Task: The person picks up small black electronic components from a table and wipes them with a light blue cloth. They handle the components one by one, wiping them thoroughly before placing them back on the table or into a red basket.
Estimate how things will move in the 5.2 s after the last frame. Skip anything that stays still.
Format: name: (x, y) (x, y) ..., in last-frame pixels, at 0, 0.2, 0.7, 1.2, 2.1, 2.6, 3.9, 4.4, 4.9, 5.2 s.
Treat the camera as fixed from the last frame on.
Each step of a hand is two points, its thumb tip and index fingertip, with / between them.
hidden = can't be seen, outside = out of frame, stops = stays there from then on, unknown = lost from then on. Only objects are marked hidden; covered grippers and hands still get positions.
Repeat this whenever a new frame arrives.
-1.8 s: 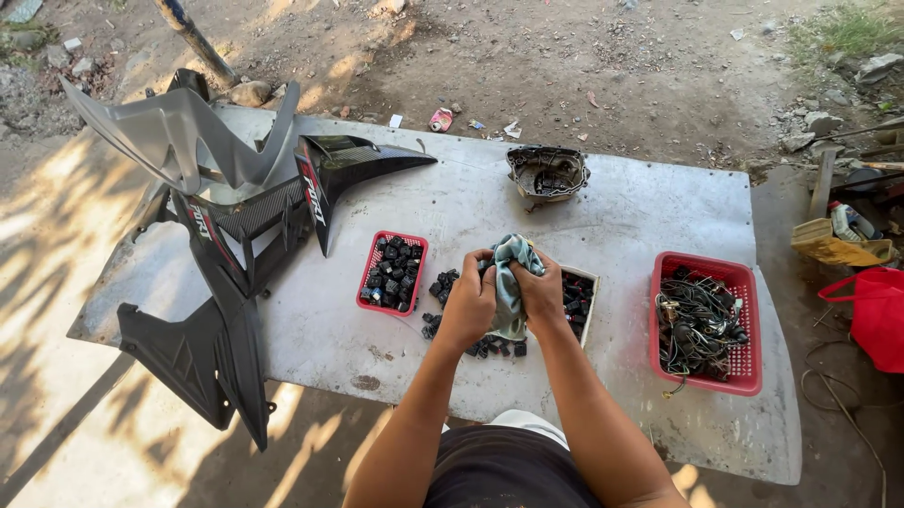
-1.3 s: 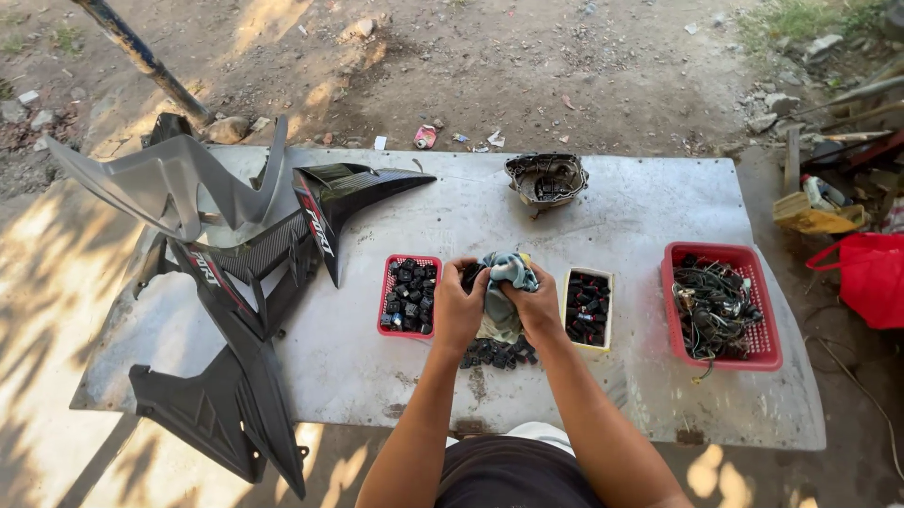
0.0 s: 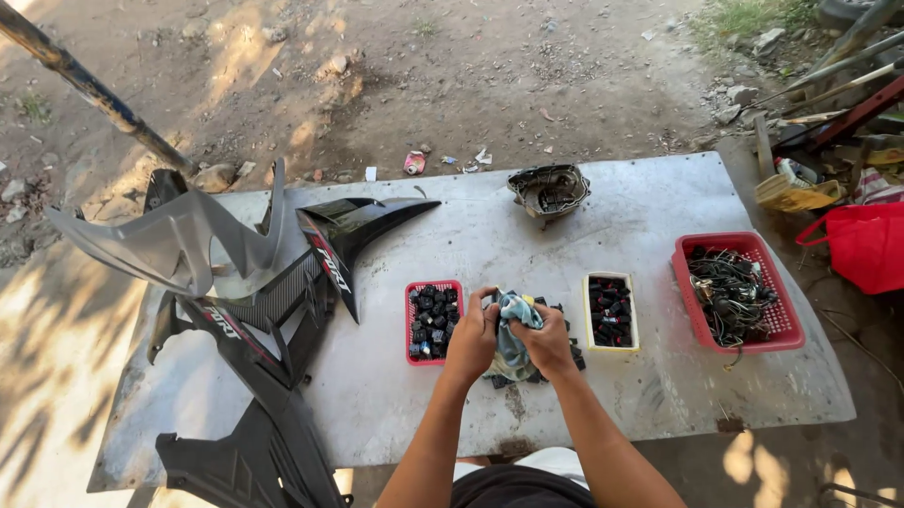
light blue cloth: (514, 332) (520, 331) (578, 322) (621, 328) (570, 329) (510, 334) (492, 349) (492, 348) (493, 357) (497, 359)
small black electronic component: (489, 301) (509, 299) (559, 296) (599, 297) (556, 302) (492, 303) (479, 310) (480, 305) (486, 307) (496, 307)
left hand: (494, 308)/(496, 293) (506, 302)/(500, 288) (571, 292)/(575, 284) (619, 290)/(612, 292) (573, 306)/(567, 291) (516, 312)/(507, 289) (504, 322)/(481, 303) (499, 316)/(488, 293) (495, 314)/(492, 303) (490, 312)/(500, 297)
right hand: (513, 320)/(514, 309) (522, 314)/(521, 305) (580, 303)/(580, 297) (618, 305)/(613, 297) (566, 297)/(566, 303) (513, 293)/(517, 292) (484, 300)/(491, 318) (500, 307)/(491, 314) (506, 305)/(493, 308) (513, 308)/(497, 308)

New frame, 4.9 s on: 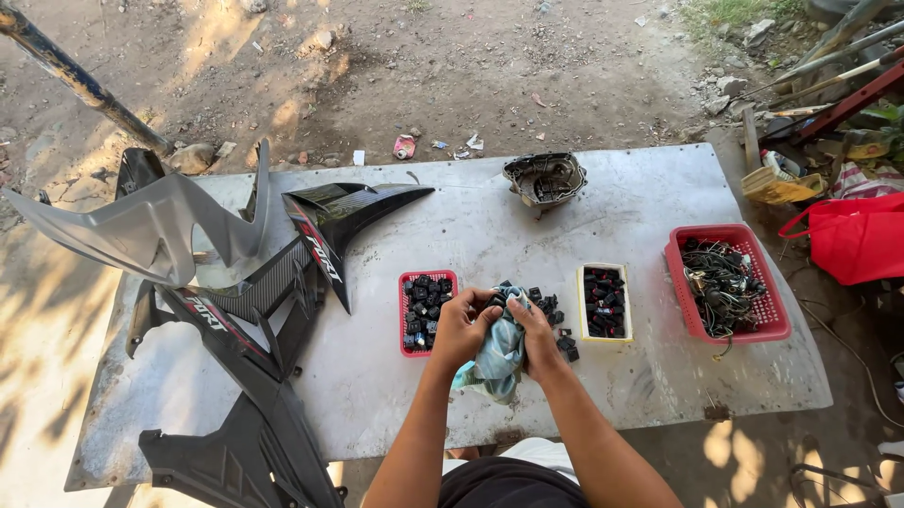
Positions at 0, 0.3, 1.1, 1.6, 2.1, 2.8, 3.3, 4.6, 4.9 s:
light blue cloth: (499, 350) (500, 352) (506, 326) (507, 323) (518, 313) (500, 324) (502, 339) (528, 353) (541, 358)
small black electronic component: (493, 301) (503, 300) (489, 299) (489, 293) (492, 297) hidden hidden (517, 341) (516, 339)
left hand: (502, 307)/(499, 296) (497, 305)/(508, 290) (514, 302)/(507, 283) (499, 297)/(500, 284) (486, 292)/(501, 284) (501, 304)/(498, 292) (503, 318)/(490, 302) (538, 357)/(521, 328) (516, 340)/(511, 326)
right hand: (512, 298)/(498, 300) (518, 301)/(502, 299) (518, 294)/(519, 295) (520, 294)/(523, 280) (557, 287)/(545, 284) (505, 310)/(501, 299) (506, 319)/(498, 321) (534, 335)/(526, 326) (555, 351)/(546, 333)

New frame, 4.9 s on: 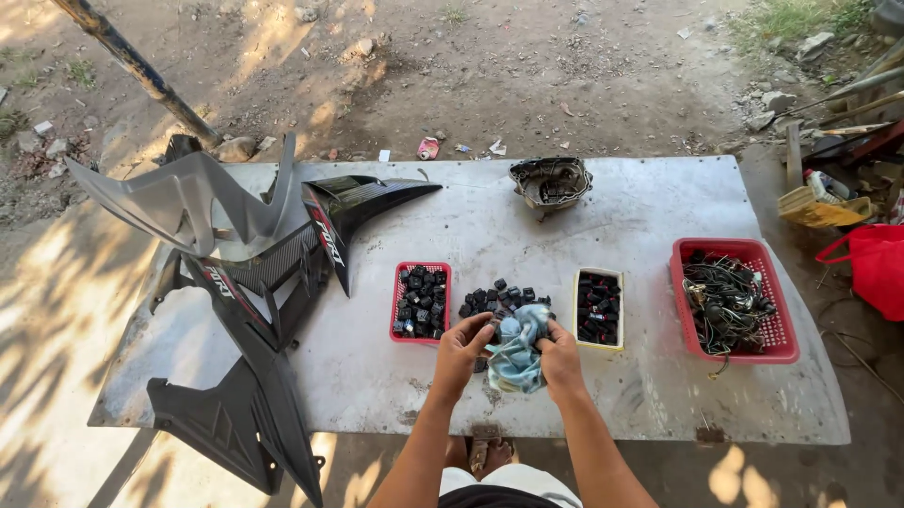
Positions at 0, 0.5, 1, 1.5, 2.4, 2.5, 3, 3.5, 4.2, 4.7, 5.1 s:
light blue cloth: (516, 349) (497, 401) (459, 401) (424, 387) (463, 383) (472, 381) (508, 406) (504, 404) (498, 408) (498, 383) (515, 322)
small black electronic component: (493, 327) (478, 339) (438, 358) (415, 348) hidden hidden hidden hidden hidden hidden hidden
small black electronic component: hidden hidden hidden hidden hidden hidden hidden hidden (501, 374) (491, 353) (508, 304)
left hand: (491, 328)/(490, 315) (483, 348)/(474, 328) (434, 361)/(428, 351) (407, 348)/(405, 342) (457, 360)/(449, 362) (469, 355)/(461, 360) (506, 392)/(500, 406) (499, 378)/(498, 372) (501, 381)/(495, 376) (498, 349)/(501, 350) (499, 274)/(511, 300)
right hand: (531, 344)/(524, 325) (495, 350)/(487, 359) (441, 364)/(442, 352) (417, 356)/(423, 349) (476, 358)/(474, 357) (489, 354)/(485, 356) (521, 384)/(521, 391) (509, 389)/(518, 379) (499, 383)/(509, 374) (499, 362)/(498, 363) (506, 292)/(517, 298)

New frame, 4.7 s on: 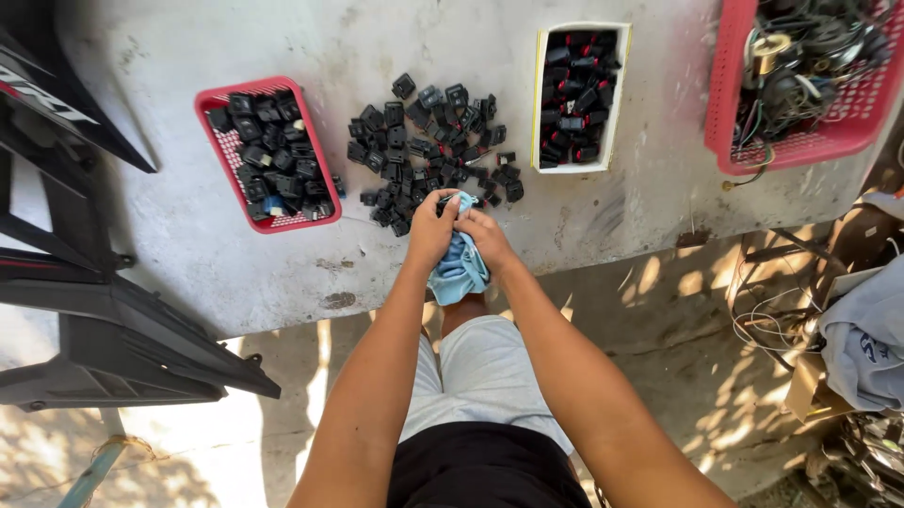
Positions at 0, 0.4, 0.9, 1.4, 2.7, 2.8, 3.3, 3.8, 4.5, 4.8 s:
light blue cloth: (459, 261) (460, 349) outside outside outside outside outside outside outside outside
small black electronic component: (444, 205) (454, 191) (344, 282) hidden hidden hidden hidden hidden hidden hidden
left hand: (455, 199)/(460, 194) (424, 126)/(460, 173) (209, 198)/(372, 272) unknown
right hand: (458, 224)/(457, 227) (433, 271)/(460, 284) outside unknown

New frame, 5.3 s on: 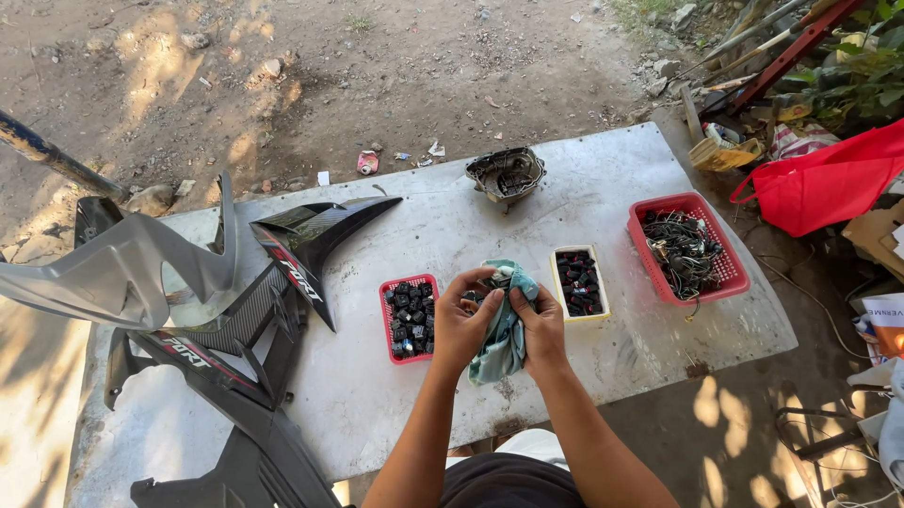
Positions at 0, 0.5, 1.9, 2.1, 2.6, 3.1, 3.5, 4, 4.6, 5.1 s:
light blue cloth: (503, 322) (499, 325) (541, 330) (567, 319) (583, 308) (543, 315) (549, 315) (571, 293) (578, 292) (567, 293)
small black electronic component: (493, 282) (477, 290) (527, 296) (527, 296) (528, 294) (529, 293) (529, 300) (552, 274) hidden hidden
left hand: (501, 296)/(493, 274) (496, 294)/(483, 277) (551, 303)/(537, 303) (568, 293)/(556, 291) (569, 290)/(570, 285) (535, 298)/(537, 282) (539, 303)/(538, 282) (566, 281)/(556, 263) (563, 277)/(558, 263) (547, 268)/(553, 269)
right hand: (508, 288)/(512, 291) (516, 288)/(509, 278) (555, 288)/(535, 291) (572, 283)/(553, 278) (583, 277)/(578, 283) (543, 292)/(533, 282) (553, 290)/(550, 278) (575, 263)/(569, 263) (571, 262)/(575, 268) (567, 262)/(566, 264)

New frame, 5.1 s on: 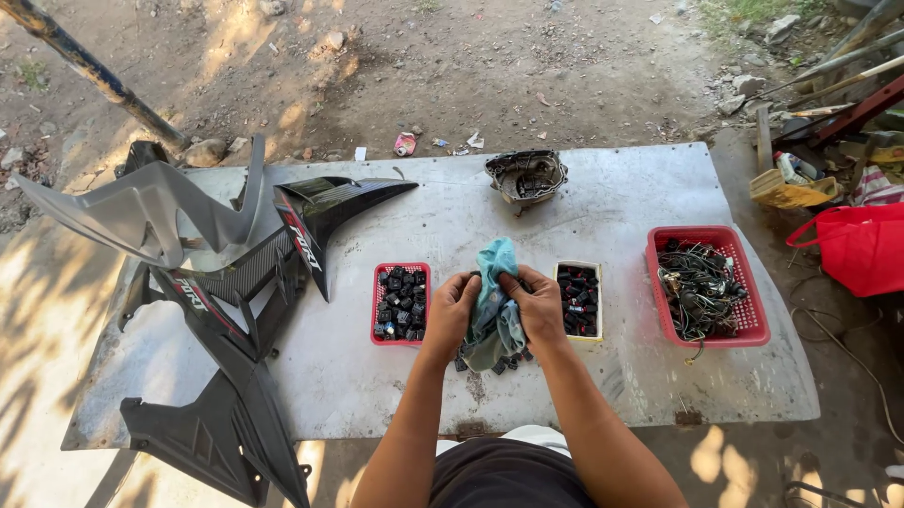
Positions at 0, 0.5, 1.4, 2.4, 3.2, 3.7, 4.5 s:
light blue cloth: (493, 305) (498, 272) (504, 283) (496, 292) (437, 387) (405, 395) (386, 356)
small black electronic component: hidden hidden hidden hidden (405, 360) (378, 363) hidden
left hand: (478, 277)/(488, 278) (486, 280)/(490, 272) (497, 284)/(498, 286) (495, 292)/(485, 282) (400, 360)/(395, 355) (371, 365)/(371, 357) (367, 344)/(372, 341)
right hand: (498, 274)/(497, 276) (490, 279)/(496, 267) (498, 269)/(499, 281) (496, 271)/(496, 284) (415, 358)/(412, 342) (387, 367)/(390, 363) (383, 330)/(386, 334)

